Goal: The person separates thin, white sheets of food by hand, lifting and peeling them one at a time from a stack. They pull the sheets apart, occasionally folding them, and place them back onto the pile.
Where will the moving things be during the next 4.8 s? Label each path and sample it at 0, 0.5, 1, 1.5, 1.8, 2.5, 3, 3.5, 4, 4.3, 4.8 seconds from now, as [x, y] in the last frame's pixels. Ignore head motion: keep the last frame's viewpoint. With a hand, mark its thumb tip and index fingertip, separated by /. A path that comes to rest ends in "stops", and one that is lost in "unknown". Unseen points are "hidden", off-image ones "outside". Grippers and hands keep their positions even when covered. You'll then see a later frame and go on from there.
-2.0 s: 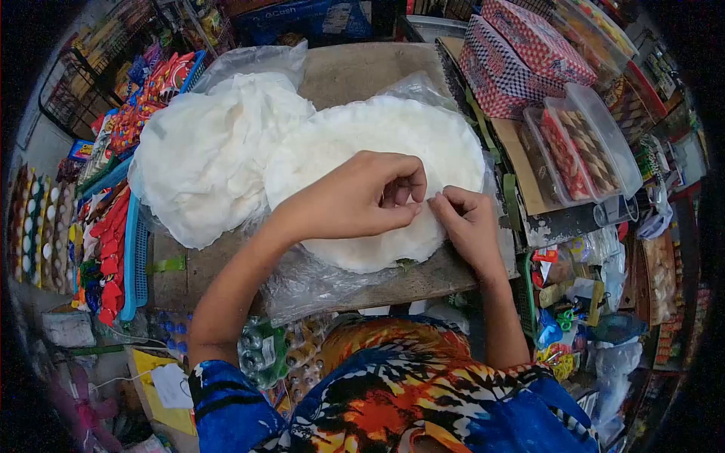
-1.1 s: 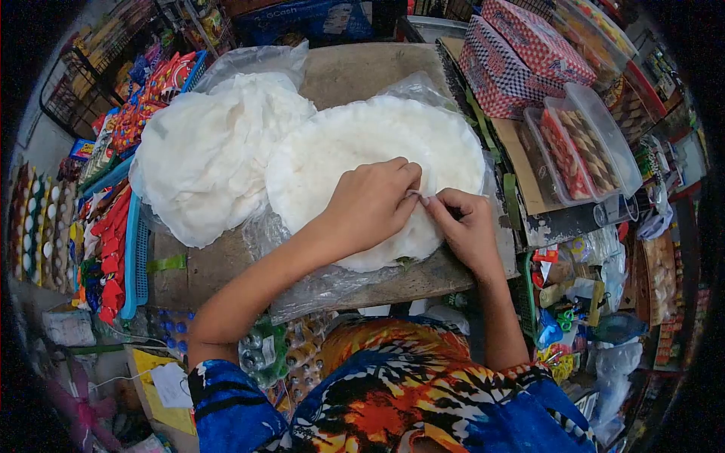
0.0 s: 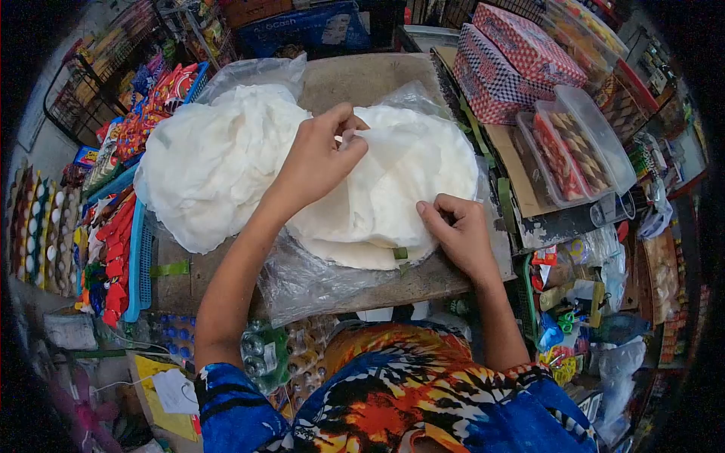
thin white wrapper sheet: [391, 181] [384, 186] [376, 191] [367, 132] [360, 139] [366, 169] [347, 127] [333, 121] [372, 148] [369, 135] [357, 123]
thin stack of white wrapper sheets: [391, 185] [384, 190] [376, 193] [367, 138] [363, 145] [366, 175] [347, 133] [334, 128] [370, 155] [370, 144] [356, 132]
left hand: [356, 140]/[350, 135] [363, 146]/[344, 148] [382, 162]/[373, 137] [296, 97]/[286, 105] [311, 100]/[323, 99] [339, 106]/[339, 109] [247, 70]/[249, 72] [217, 75]/[218, 72] [301, 148]/[295, 131] [288, 92]/[288, 92] [259, 80]/[259, 79]
right hand: [424, 207]/[436, 221] [399, 128]/[414, 149] [374, 128]/[377, 143] [439, 93]/[438, 110] [402, 123]/[407, 115] [401, 109]/[393, 119] [459, 85]/[446, 92] [464, 84]/[453, 87] [464, 86]/[451, 90] [468, 84]/[455, 90] [473, 82]/[458, 85]

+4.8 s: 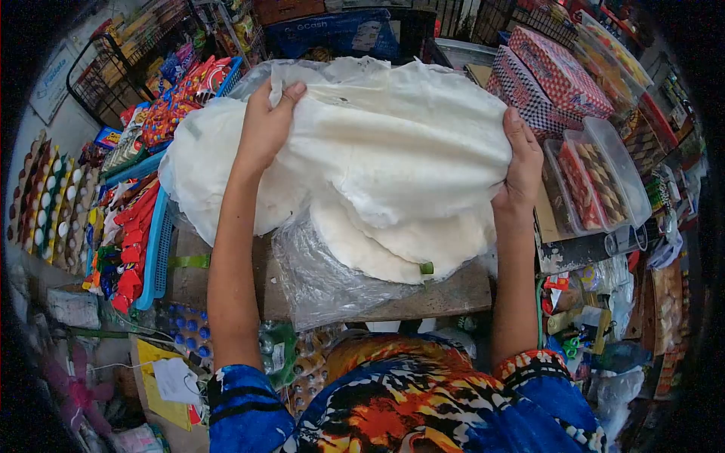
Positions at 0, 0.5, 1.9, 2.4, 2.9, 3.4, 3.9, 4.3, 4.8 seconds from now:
thin white wrapper sheet: [399, 138] [408, 152] [425, 187] [415, 192] [434, 193] [439, 158] [440, 157] [450, 154] [476, 158]
thin stack of white wrapper sheets: [397, 147] [388, 167] [439, 190] [432, 188] [434, 187] [418, 171] [412, 171] [407, 168] [415, 184]
left hand: [302, 83]/[301, 82] [315, 98]/[314, 93] [396, 148]/[395, 142] [396, 161]/[400, 147] [401, 170]/[403, 164] [343, 103]/[363, 91] [313, 107]/[321, 109] [293, 110]/[294, 109] [396, 165]/[406, 142]
right hand: [512, 111]/[497, 111] [521, 113]/[506, 112] [398, 194]/[392, 174] [419, 161]/[431, 153] [459, 140]/[470, 144] [519, 128]/[521, 130] [542, 135]/[543, 137] [555, 137]/[555, 140] [540, 129]/[544, 136]

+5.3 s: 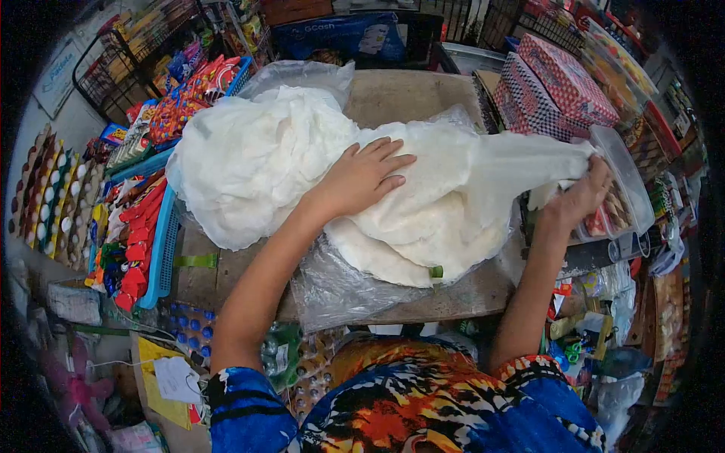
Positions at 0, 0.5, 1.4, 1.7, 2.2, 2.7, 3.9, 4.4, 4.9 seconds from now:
thin white wrapper sheet: [515, 170] [564, 181] [420, 183] [412, 187] [249, 164] [242, 170] stops
thin white wrapper sheet: hidden hidden hidden hidden [407, 197] [427, 188] [433, 181] [433, 191] [428, 188]
thin stack of white wrapper sheets: [413, 187] [413, 187] [413, 187] [413, 187] [413, 187] [431, 194] [434, 186] [437, 196] [431, 191]
left hand: [400, 179]/[411, 157] [402, 180]/[411, 159] [430, 173]/[421, 87] [381, 152]/[409, 129] [189, 117]/[182, 105] [404, 258]/[426, 224] [407, 213]/[406, 216] [438, 230]/[438, 215] [418, 207]/[426, 193]
right hand: [597, 156]/[597, 159] [644, 163]/[661, 158] [426, 121]/[435, 118] [451, 104]/[450, 106] [459, 164]/[463, 148] [473, 137]/[474, 122] [507, 203]/[485, 225] [474, 218]/[463, 210] [450, 220]/[443, 209]

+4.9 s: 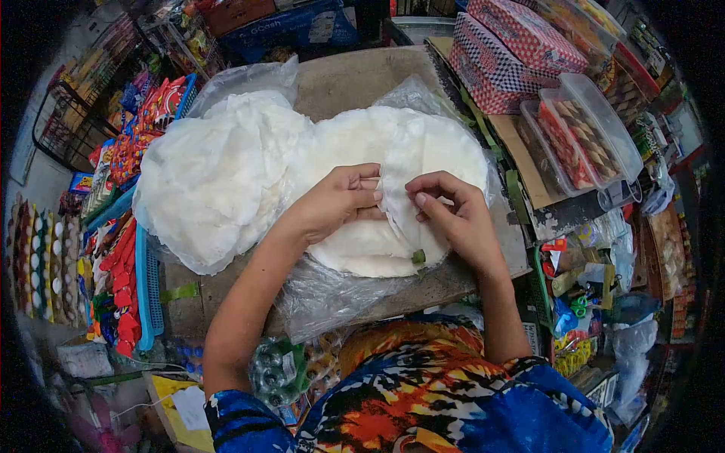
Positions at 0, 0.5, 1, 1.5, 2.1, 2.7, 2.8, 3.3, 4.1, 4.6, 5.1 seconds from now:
thin white wrapper sheet: [394, 170] [398, 169] [396, 170] [397, 175] [408, 172] [393, 166] [381, 163] [393, 183] [371, 163] [382, 181] [386, 197]
thin white wrapper sheet: hidden hidden hidden hidden [410, 177] [389, 173] [377, 168] [386, 188] [368, 167] [382, 183] [389, 200]
thin stack of white wrapper sheets: [394, 174] [398, 173] [394, 174] [390, 180] [387, 187] [383, 207] stops
left hand: [383, 194]/[391, 177] [397, 195]/[400, 198] [398, 200]/[398, 201] [392, 192]/[393, 195] [373, 173]/[368, 181] [337, 140]/[322, 162] [319, 139]/[309, 152] [390, 189]/[384, 190] [307, 132]/[302, 145] [325, 156]/[331, 111] [381, 156]/[376, 161]
right hand: [421, 201]/[411, 191] [408, 205]/[412, 201] [411, 205]/[414, 203] [425, 180]/[438, 189] [449, 158]/[443, 171] [451, 150]/[449, 167] [437, 152]/[439, 171] [393, 166]/[415, 166] [441, 135]/[471, 162] [430, 144]/[434, 150] [430, 139]/[408, 138]

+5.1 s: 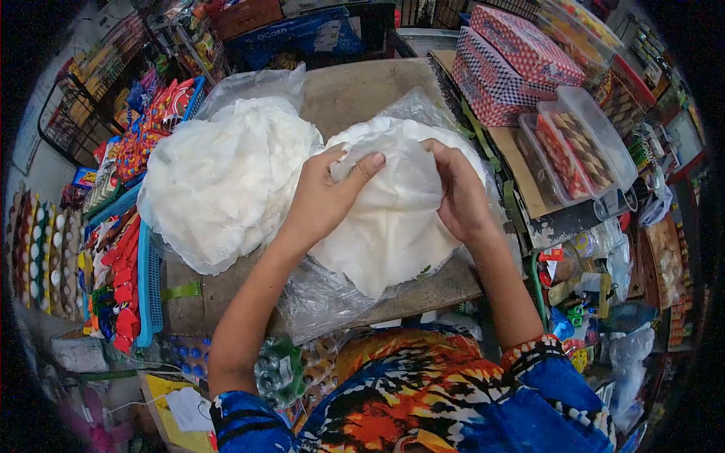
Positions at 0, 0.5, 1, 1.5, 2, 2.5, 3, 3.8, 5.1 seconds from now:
thin white wrapper sheet: [387, 204] [389, 158] [393, 174] [379, 224] [388, 207] [384, 214] [240, 134] [211, 231] hidden
thin white wrapper sheet: [391, 206] [404, 162] [399, 178] [386, 226] [397, 209] [391, 215] [461, 162] [184, 172] [220, 184]
thin stack of white wrapper sheets: [385, 213] [385, 213] [385, 213] [385, 213] [385, 213] [385, 213] [385, 213] [385, 213] [410, 183]
green leaf strip: [425, 271] [425, 271] [425, 271] [425, 271] [425, 271] [425, 271] [425, 271] [425, 271] [414, 250]
left hand: [385, 163]/[379, 168] [320, 117]/[336, 126] [336, 120]/[353, 131] [368, 173]/[362, 169] [348, 164]/[365, 165] [379, 176]/[377, 168] [165, 132]/[163, 125] [109, 181]/[108, 177] [393, 210]/[389, 213]
right hand: [431, 149]/[410, 147] [475, 124]/[465, 123] [459, 137]/[454, 133] [415, 186]/[417, 185] [444, 150]/[437, 143] [419, 159]/[411, 164] [519, 128]/[506, 127] [212, 76]/[231, 67] [433, 284]/[428, 270]

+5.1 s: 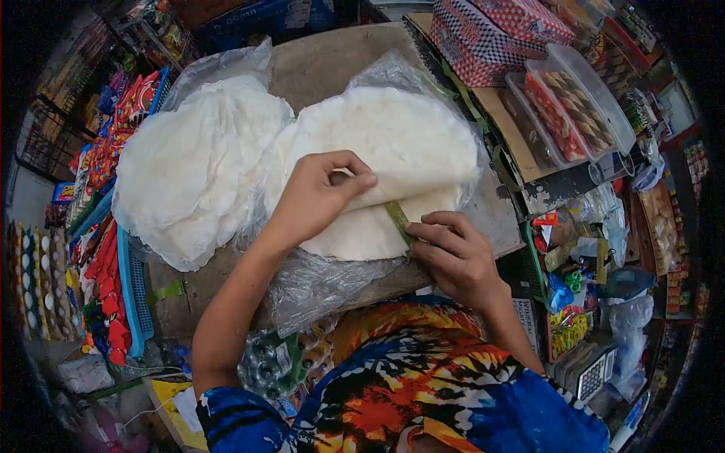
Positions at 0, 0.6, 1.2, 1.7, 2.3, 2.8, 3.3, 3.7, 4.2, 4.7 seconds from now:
thin stack of white wrapper sheets: [391, 149] [360, 108] [380, 148] [382, 157] [377, 155] [379, 155] [380, 156] [373, 151] [362, 156] [393, 171]
left hand: [373, 181]/[370, 185] [314, 128]/[312, 135] [371, 218]/[375, 211] [409, 217]/[410, 199] [408, 194]/[413, 201] [410, 202]/[412, 209] [419, 228]/[413, 220] [420, 216]/[413, 211] [409, 209]/[405, 207] [379, 182]/[370, 182]
right hand: [425, 259]/[418, 244] [499, 173]/[493, 152] [462, 169]/[432, 183] [458, 196]/[448, 202] [435, 201]/[430, 192] [425, 200]/[429, 200] [461, 170]/[456, 185] [437, 181]/[439, 191] [414, 215]/[429, 222] [467, 206]/[477, 213]

